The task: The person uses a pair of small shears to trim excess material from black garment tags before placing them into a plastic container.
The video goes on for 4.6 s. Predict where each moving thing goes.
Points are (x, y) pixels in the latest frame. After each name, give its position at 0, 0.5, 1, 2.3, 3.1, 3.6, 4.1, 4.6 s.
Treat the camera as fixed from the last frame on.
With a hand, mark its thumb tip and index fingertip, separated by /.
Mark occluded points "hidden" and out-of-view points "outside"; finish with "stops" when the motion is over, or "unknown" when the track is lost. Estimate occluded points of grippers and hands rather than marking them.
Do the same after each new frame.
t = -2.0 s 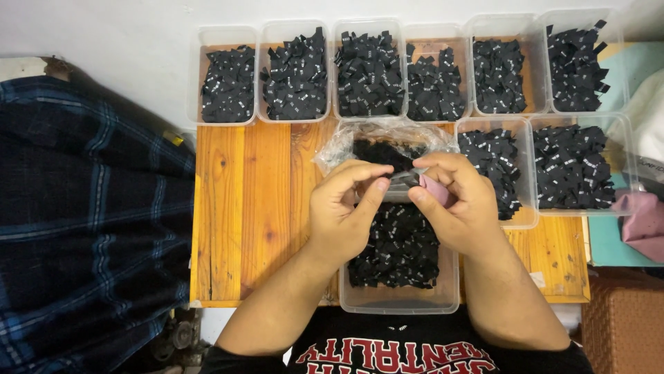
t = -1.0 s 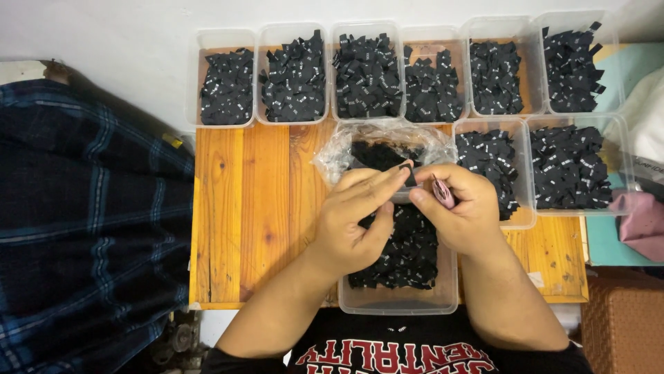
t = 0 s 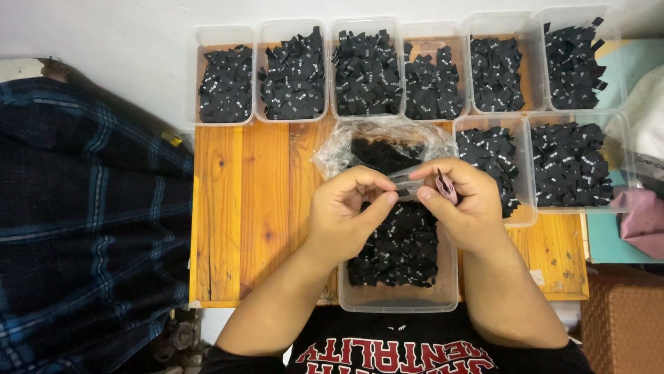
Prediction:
small pink-handled shears: (446, 188) (447, 190) (443, 194) (441, 195) (431, 195) stops
right hand: (419, 187)/(415, 178) (412, 189)/(413, 186) (407, 193)/(410, 189) (405, 197)/(406, 193) (409, 197)/(408, 180) (412, 194)/(409, 184) (407, 193)/(405, 185) (405, 194)/(404, 184)

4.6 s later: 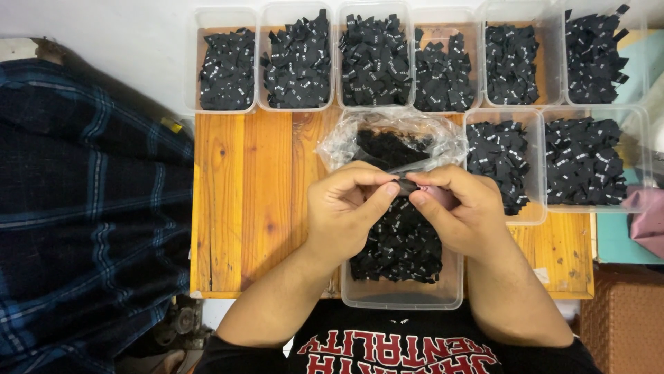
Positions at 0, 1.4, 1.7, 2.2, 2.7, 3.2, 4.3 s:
right hand: (412, 189)/(412, 178) (415, 191)/(413, 183) (414, 190)/(412, 182) (419, 186)/(415, 179) (414, 187)/(412, 179) (414, 189)/(413, 180) (417, 180)/(412, 165)

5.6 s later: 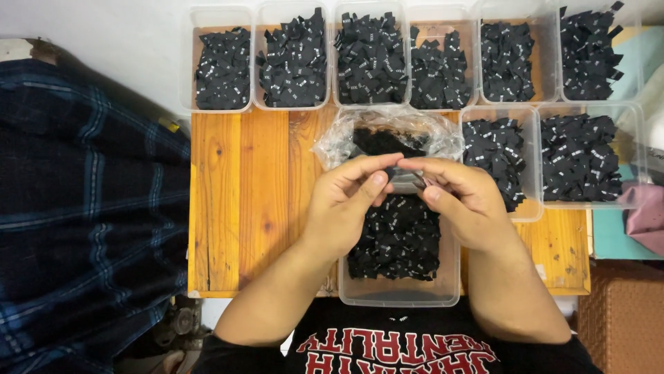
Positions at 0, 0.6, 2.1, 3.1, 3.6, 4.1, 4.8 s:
small pink-handled shears: (433, 184) (440, 184) (533, 163) (591, 164) hidden hidden (448, 202)
left hand: (383, 171)/(397, 155) (389, 178)/(398, 154) (376, 239)/(395, 241) (402, 218)/(413, 212) (396, 216)/(407, 212) (399, 214)/(416, 202) (413, 219)/(395, 195)
right hand: (424, 187)/(405, 161) (415, 185)/(402, 153) (506, 147)/(503, 153) (568, 146)/(572, 132) (648, 290)/(663, 264) (626, 329)/(648, 299) (409, 205)/(410, 197)

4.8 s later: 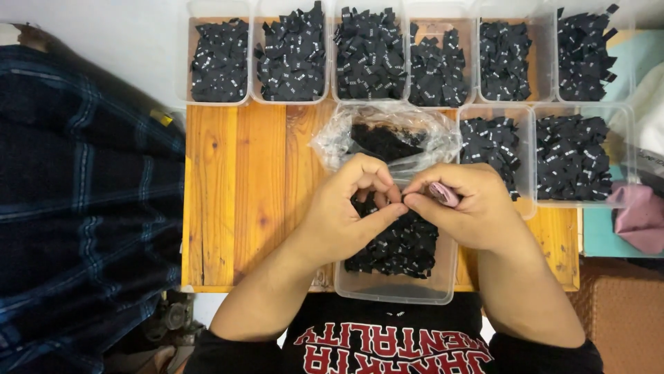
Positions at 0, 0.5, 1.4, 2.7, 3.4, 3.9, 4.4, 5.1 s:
small pink-handled shears: (443, 193) (454, 167) (442, 174) (425, 187) (424, 187) (425, 186) stops
black garment tag: (403, 198) (402, 174) (397, 172) (396, 175) (395, 176) (396, 175) (394, 173) (393, 170)
left hand: (408, 209)/(392, 185) (406, 188)/(394, 164) (400, 180)/(398, 162) (382, 173)/(385, 168) (384, 174)/(384, 169) (385, 173)/(386, 169) (384, 171)/(385, 166) (378, 168)/(382, 160)
right hand: (404, 196)/(406, 188) (417, 163)/(418, 159) (407, 171)/(404, 161) (405, 183)/(406, 174) (403, 183)/(403, 174) (400, 179)/(400, 171) (397, 175)/(396, 169) (407, 174)/(403, 167)

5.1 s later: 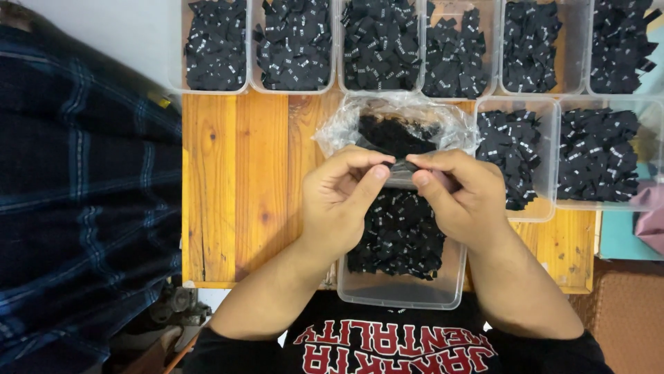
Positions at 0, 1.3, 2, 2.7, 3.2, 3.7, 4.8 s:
small pink-handled shears: (439, 180) (448, 179) (452, 178) (455, 174) (438, 184) stops
left hand: (386, 165)/(390, 157) (402, 177)/(404, 165) (408, 178)/(406, 160) (398, 170)/(401, 158) (387, 167)/(389, 155) (388, 170)/(394, 161) (392, 171)/(394, 163)
right hand: (417, 170)/(413, 162) (414, 177)/(414, 174) (413, 174)/(414, 171) (429, 171)/(427, 147) (418, 180)/(419, 163) (418, 176)/(416, 165) (414, 181)/(416, 170)

